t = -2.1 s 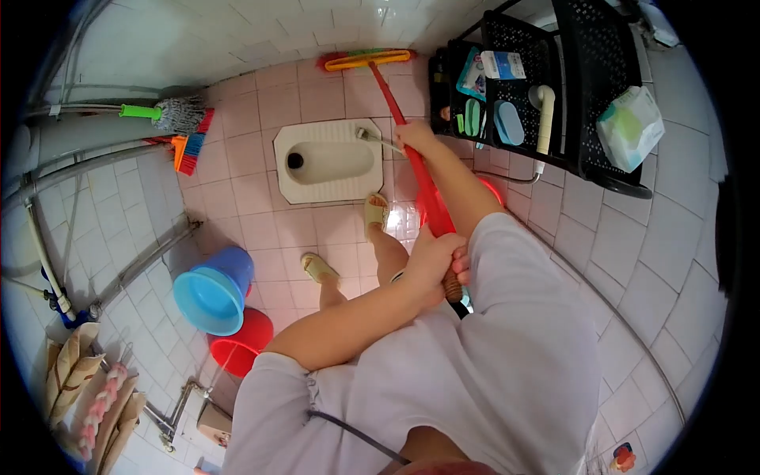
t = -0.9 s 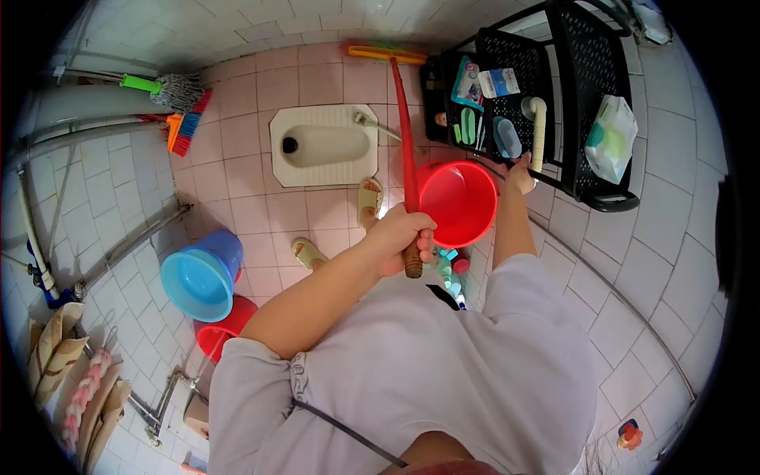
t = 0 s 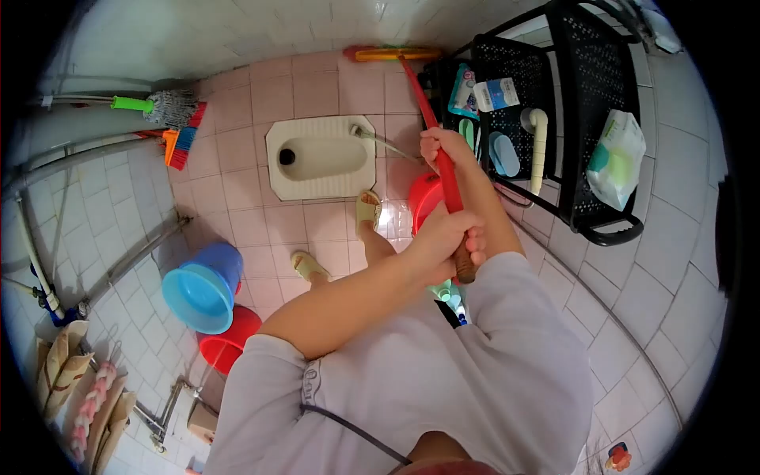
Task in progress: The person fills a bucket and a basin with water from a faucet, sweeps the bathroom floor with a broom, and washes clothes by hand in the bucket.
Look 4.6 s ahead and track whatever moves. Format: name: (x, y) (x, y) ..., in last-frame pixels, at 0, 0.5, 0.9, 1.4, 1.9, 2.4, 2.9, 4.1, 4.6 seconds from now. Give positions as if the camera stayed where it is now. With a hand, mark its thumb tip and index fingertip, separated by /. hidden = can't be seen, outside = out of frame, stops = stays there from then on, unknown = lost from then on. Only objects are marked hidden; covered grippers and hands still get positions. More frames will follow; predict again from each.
red-handled broom with yellow head: (427, 115) (429, 105) (440, 100) (418, 100) (451, 108) (401, 112) (452, 114) (407, 116) (435, 119)
left hand: (485, 221)/(473, 219) (501, 215)/(490, 212) (502, 197)/(489, 196) (510, 196)/(501, 199) (546, 229)/(533, 219) (509, 213)/(498, 208) (518, 218)/(504, 207) (515, 224)/(495, 214) (510, 216)/(493, 208)
right hand: (425, 132)/(432, 139) (429, 124)/(443, 133) (442, 113)/(454, 122) (417, 120)/(430, 130) (476, 135)/(467, 135) (411, 128)/(426, 137) (454, 130)/(464, 141) (426, 137)/(436, 142) (448, 131)/(454, 136)

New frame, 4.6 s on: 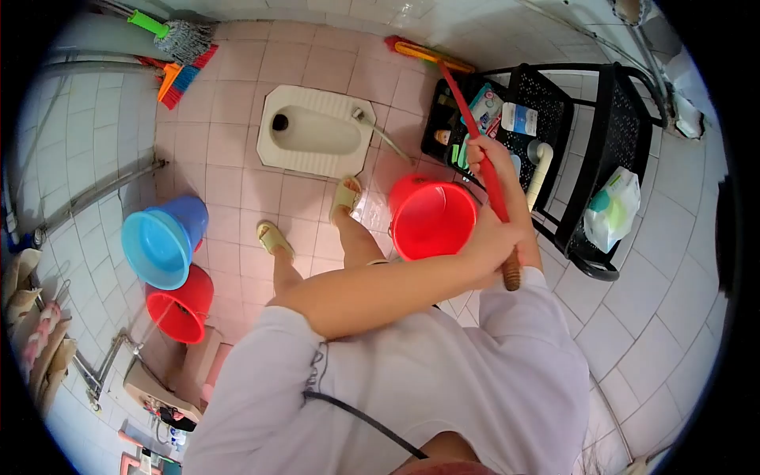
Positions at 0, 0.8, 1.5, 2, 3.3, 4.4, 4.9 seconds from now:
red-handled broom with yellow head: (469, 121) (464, 130) (453, 129) (431, 118) (237, 177) (178, 298) (202, 235)
left hand: (524, 229)/(507, 218) (524, 246)/(507, 235) (521, 246)/(504, 230) (503, 243)/(486, 230) (287, 268)/(278, 281) (170, 377)/(181, 392) (170, 363)/(175, 365)
right hand: (471, 138)/(475, 144) (473, 153)/(467, 152) (466, 150)/(462, 149) (436, 141)/(442, 148) (250, 188)/(255, 196) (199, 283)/(200, 285) (217, 245)/(226, 248)

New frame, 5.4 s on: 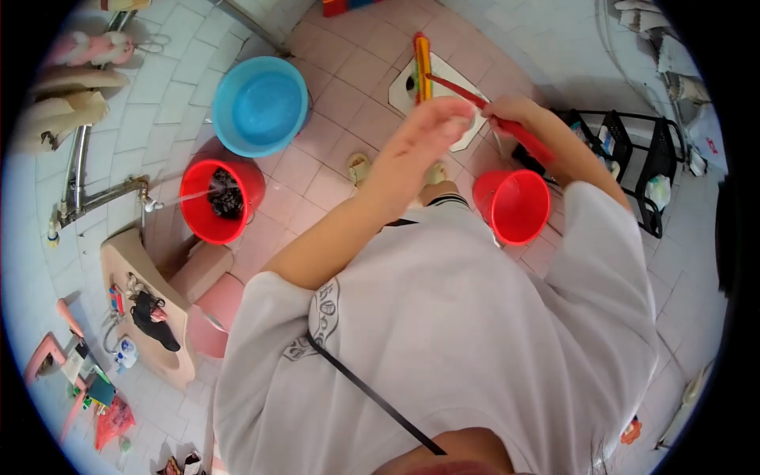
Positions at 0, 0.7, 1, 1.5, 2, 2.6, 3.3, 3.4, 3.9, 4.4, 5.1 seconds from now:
red-handled broom with yellow head: (465, 95) (400, 186) (366, 223) (333, 239) (315, 184) (271, 206) (308, 284) (304, 290) (304, 291) (299, 262) (254, 261)
left hand: (448, 119)/(465, 113) (351, 285)/(368, 299) (302, 333)/(318, 348) (272, 347)/(288, 361) (224, 300)/(252, 317) (192, 337)/(231, 360) (263, 384)/(282, 391) (267, 388)/(283, 393) (271, 389)/(286, 394) (257, 374)/(279, 382) (227, 399)/(252, 411)
right hand: (480, 112)/(489, 119) (372, 189)/(371, 188) (339, 247)/(337, 248) (315, 268)/(316, 268) (308, 232)/(313, 237) (271, 268)/(277, 273) (307, 290)/(310, 291) (305, 299)/(307, 300) (307, 304)/(310, 307) (305, 285)/(310, 289) (260, 307)/(268, 312)

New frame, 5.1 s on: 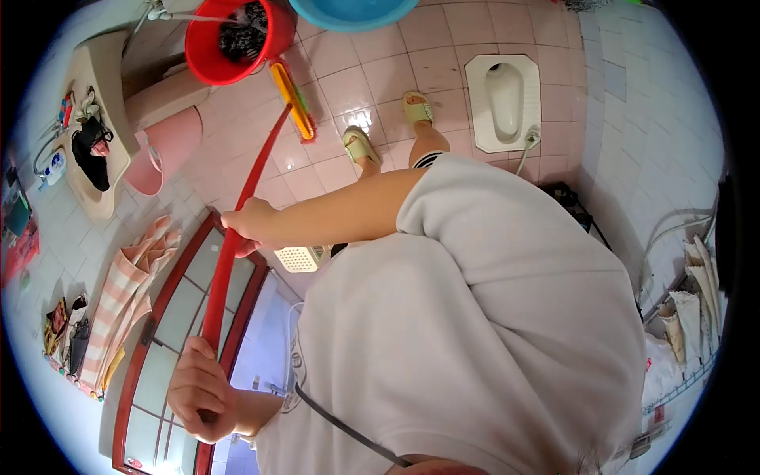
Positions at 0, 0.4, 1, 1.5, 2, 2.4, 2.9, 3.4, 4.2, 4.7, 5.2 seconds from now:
red-handled broom with yellow head: (252, 182) (290, 172) (305, 191) (308, 189) (242, 193) (253, 193) (271, 202) (303, 196) (275, 197) (405, 149) (288, 159)
left hand: (199, 404)/(217, 405) (181, 352)/(201, 358) (196, 320)/(209, 330) (183, 315)/(200, 327) (150, 352)/(170, 363) (172, 367)/(187, 367) (185, 368)/(202, 367) (235, 346)/(250, 354) (257, 391)/(238, 361) (255, 351)/(245, 344) (255, 359)/(225, 358)
right hand: (226, 222)/(231, 230) (246, 223)/(250, 228) (259, 236)/(260, 241) (256, 228)/(259, 234) (201, 235)/(207, 242) (209, 251)/(215, 256) (228, 265)/(231, 268) (275, 241)/(274, 244) (255, 233)/(256, 234) (392, 208)/(401, 211) (246, 247)/(246, 250)

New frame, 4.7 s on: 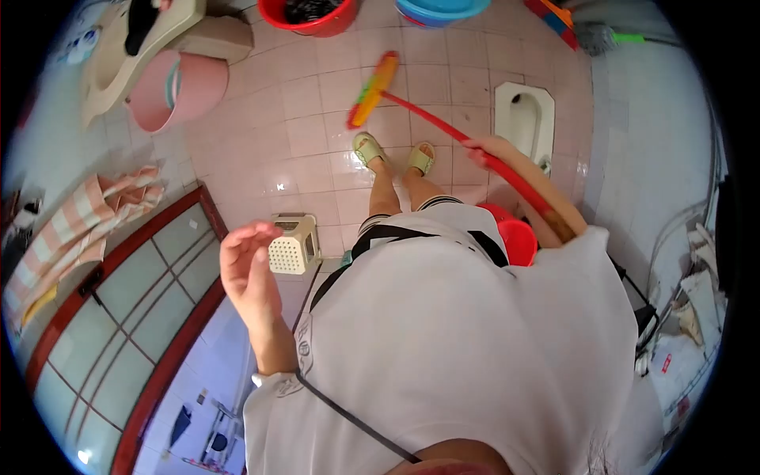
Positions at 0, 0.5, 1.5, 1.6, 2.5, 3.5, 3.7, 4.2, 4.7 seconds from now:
red-handled broom with yellow head: (449, 129) (331, 105) (145, 174) (154, 169) (169, 154) stops
red plastic laundry bucket: (308, 12) (308, 12) (308, 12) (308, 12) (308, 12) outside (320, 5) stops
black and grey patterned garment: (310, 9) (310, 9) (310, 9) (310, 9) (310, 9) (310, 9) (326, 2) (332, 14) (335, 18)
left hand: (266, 250)/(254, 229) (302, 202)/(235, 179) (90, 185)/(97, 184) (137, 156)/(139, 157) (275, 8)/(278, 16) (307, 13)/(301, 6) (312, 14)/outside (326, 32)/(323, 17) (334, 13)/(327, 11)
right hand: (463, 142)/(472, 147) (299, 117)/(297, 122) (391, 137)/(398, 140) (379, 129)/(386, 130) outside (328, 28)/(329, 30) (335, 37)/(337, 36) (341, 15)/(335, 6) (346, 28)/(347, 25)

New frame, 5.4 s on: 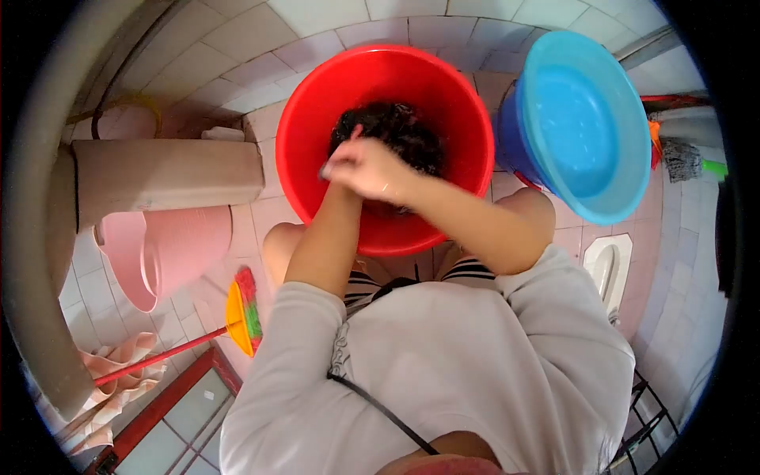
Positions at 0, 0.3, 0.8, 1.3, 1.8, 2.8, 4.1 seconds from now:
black and grey patterned garment: (392, 140) (379, 153) (416, 118) (372, 140) (351, 135) (374, 140) (336, 186)
left hand: (357, 130)/(382, 140) (353, 122)/(366, 125) (347, 158)/(322, 134) (331, 119)/(330, 107) (304, 104)/(284, 85) (356, 173)/(331, 147) (344, 141)/(367, 130)
right hand: (330, 174)/(334, 170) (392, 118)/(397, 116) outside/(412, 7) (432, 76)/(435, 54) (400, 172)/(392, 152) (386, 126)/(382, 114) (337, 181)/(332, 156)

